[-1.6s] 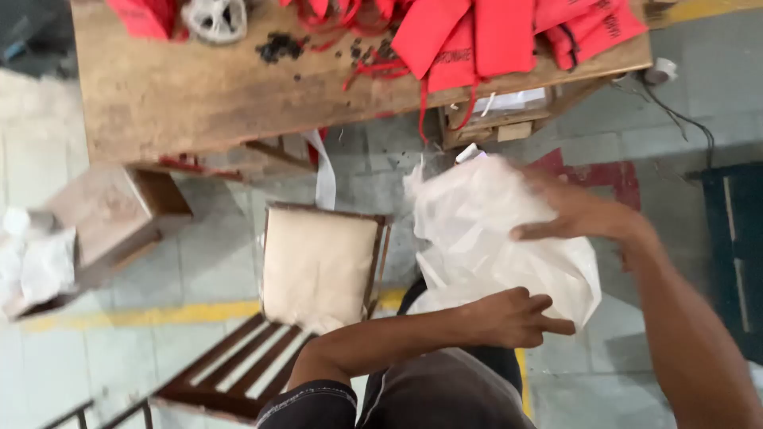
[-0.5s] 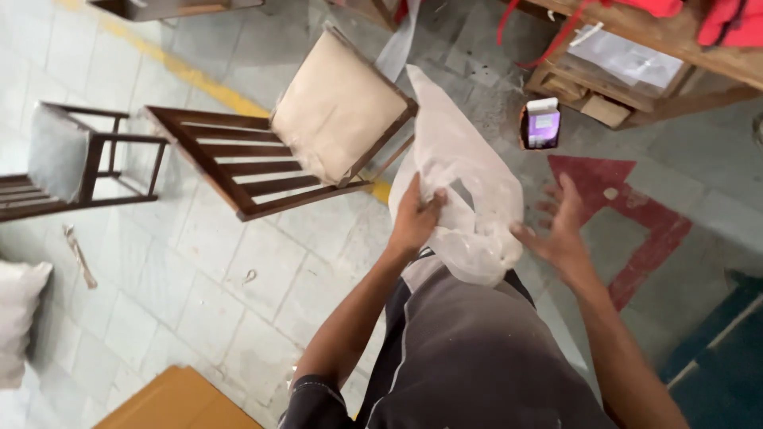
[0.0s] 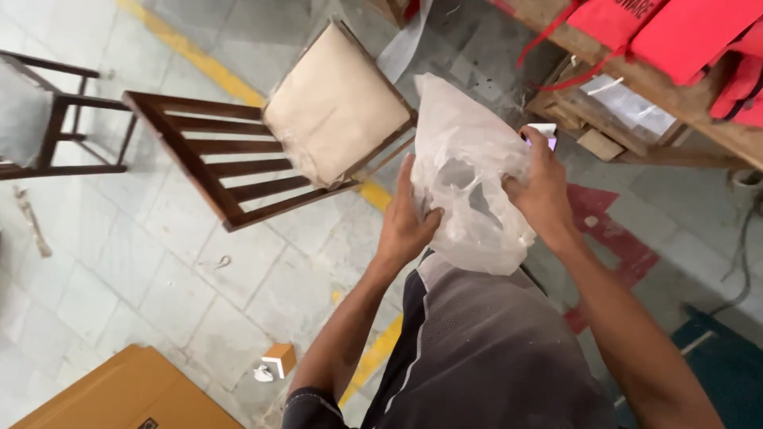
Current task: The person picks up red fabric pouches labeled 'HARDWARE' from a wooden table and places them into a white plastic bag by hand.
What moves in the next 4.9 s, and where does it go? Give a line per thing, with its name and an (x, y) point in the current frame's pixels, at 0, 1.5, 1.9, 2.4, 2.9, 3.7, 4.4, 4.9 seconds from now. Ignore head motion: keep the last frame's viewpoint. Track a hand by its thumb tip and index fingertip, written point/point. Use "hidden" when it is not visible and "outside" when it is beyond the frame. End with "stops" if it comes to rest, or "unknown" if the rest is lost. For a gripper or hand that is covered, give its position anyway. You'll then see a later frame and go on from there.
white plastic bag: (470, 185) (466, 136) (458, 143) (447, 145) (450, 152) (424, 177) (422, 186) (426, 188)
left hand: (441, 208)/(409, 153) (530, 154)/(498, 141) (511, 142)/(501, 128) (511, 147)/(497, 127) (518, 149)/(489, 147) (499, 148)/(485, 135) (490, 152)/(483, 146) (499, 163)/(490, 153)
right hand: (504, 173)/(528, 126) (489, 93)/(472, 60) (527, 131)/(499, 115) (517, 126)/(499, 117) (516, 131)/(498, 124) (516, 139)/(495, 125) (511, 152)/(494, 128) (516, 154)/(512, 140)

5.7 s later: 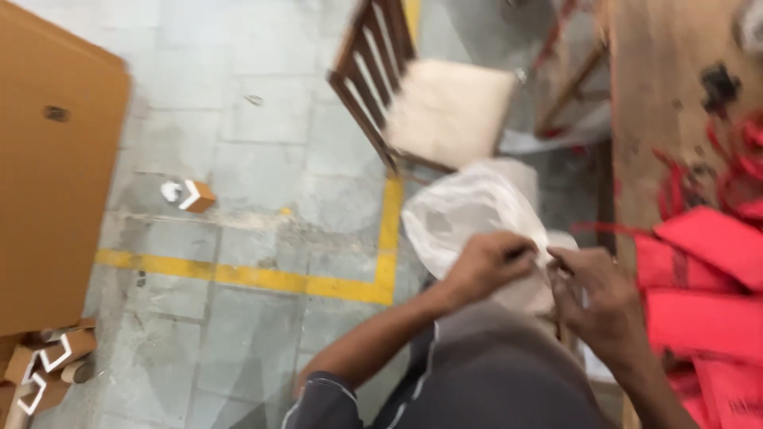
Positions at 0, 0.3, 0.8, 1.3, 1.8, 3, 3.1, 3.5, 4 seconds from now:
white plastic bag: (475, 217) (466, 215) (450, 219) (462, 214) (463, 209) (466, 223) (467, 224) (482, 228) (502, 224)
left hand: (532, 260)/(533, 249) (529, 246)/(527, 238) (515, 239)/(517, 240) (523, 247)/(523, 235) (522, 235)/(518, 233) (518, 264)/(524, 262) (520, 266)/(523, 264) (531, 276)/(532, 272) (533, 277)/(535, 281)
right hand: (556, 272)/(558, 255) (530, 260)/(528, 223) (510, 252)/(511, 226) (518, 238)/(527, 227) (525, 222)/(525, 208) (519, 266)/(501, 243) (520, 266)/(506, 244) (530, 276)/(526, 260) (539, 278)/(542, 259)

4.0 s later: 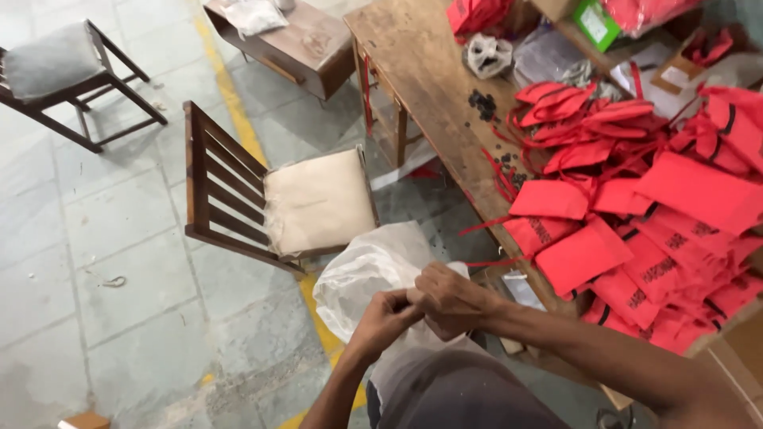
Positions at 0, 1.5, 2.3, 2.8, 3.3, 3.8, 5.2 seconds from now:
white plastic bag: (376, 280) (386, 280) (386, 280) (398, 274) (391, 280) (393, 277) (382, 271)
left hand: (426, 307)/(429, 309) (436, 315)/(436, 310) (438, 320)/(444, 314) (431, 321)/(447, 308) (430, 307)/(433, 305) (425, 310)/(427, 306) (423, 311)/(422, 297)
right hand: (426, 308)/(415, 295) (443, 323)/(423, 307) (438, 320)/(436, 310) (432, 320)/(434, 315) (441, 315)/(425, 295) (426, 312)/(419, 304) (441, 295)/(431, 287)

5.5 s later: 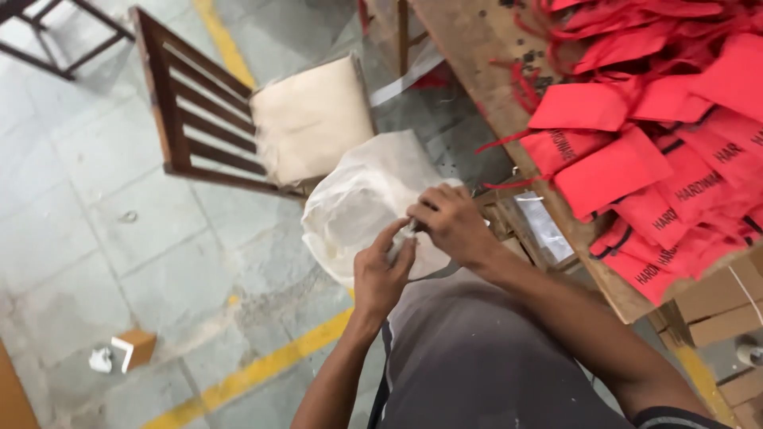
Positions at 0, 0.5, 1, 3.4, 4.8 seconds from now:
white plastic bag: (372, 203) (388, 201) (391, 195) (361, 202) (347, 224)
left hand: (414, 240)/(407, 222) (404, 232)/(394, 220) (398, 237)/(402, 210) (415, 220)/(367, 181) (420, 232)/(376, 177)
right hand: (418, 225)/(412, 215) (447, 199)/(443, 179) (666, 9)/(657, 3) (575, 58)/(564, 62) (457, 204)/(431, 192)

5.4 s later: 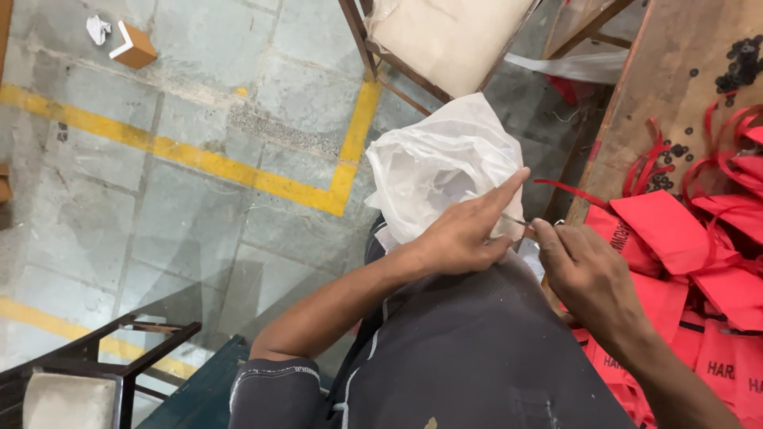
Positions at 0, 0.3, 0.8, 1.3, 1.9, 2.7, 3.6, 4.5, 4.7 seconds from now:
white plastic bag: (444, 167) (447, 172) (444, 174) (451, 175) (461, 179) (466, 187) (466, 176) (499, 175) (508, 181)
small metal blade: (520, 223) (519, 227) (516, 227) (518, 233) (521, 237) (528, 254) (526, 246) (555, 275) (551, 275)
left hand: (512, 242)/(524, 163) (506, 247)/(520, 168) (502, 251)/(517, 169) (505, 253)/(515, 171) (507, 261)/(521, 172) (510, 266)/(517, 175) (508, 259)/(497, 166) (518, 249)/(491, 154) (520, 242)/(495, 147)
right hand: (552, 258)/(540, 218) (554, 258)/(542, 224) (544, 254)/(531, 220) (552, 259)/(542, 231) (561, 275)/(548, 239) (565, 289)/(551, 255) (538, 276)/(541, 251) (573, 297)/(560, 292) (569, 301)/(560, 280)

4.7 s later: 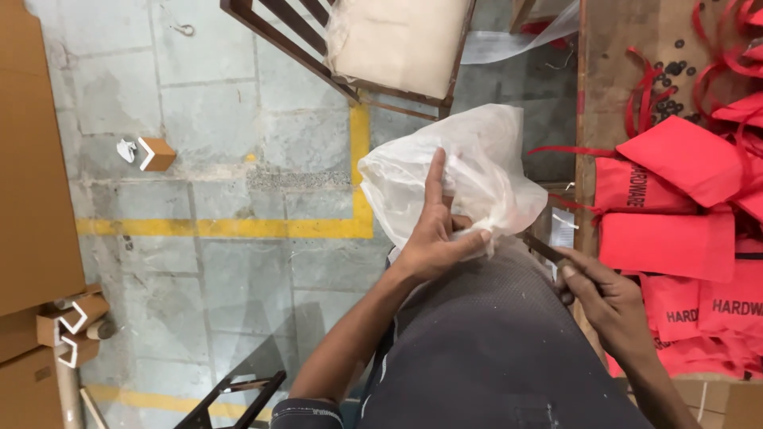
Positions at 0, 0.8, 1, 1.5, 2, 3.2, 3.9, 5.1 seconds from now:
white plastic bag: (453, 179) (451, 170) (445, 171) (476, 178) (475, 185) (471, 189) (456, 186) (455, 178)
small metal blade: (545, 249) (515, 220) (519, 222) (531, 223) (521, 220) (530, 227) stops
left hand: (483, 234)/(432, 150) (502, 244)/(454, 154) (508, 248)/(485, 162) (530, 254)/(529, 225) (528, 242)/(512, 228) (539, 259)/(518, 245) (526, 254)/(491, 223) (510, 250)/(497, 228)
right hand: (570, 271)/(557, 251) (532, 236)/(539, 217) (533, 229)/(536, 218) (549, 224)/(551, 221) (539, 231)/(541, 227) (553, 234)/(544, 249) (568, 237)/(551, 252) (565, 230)/(552, 244)

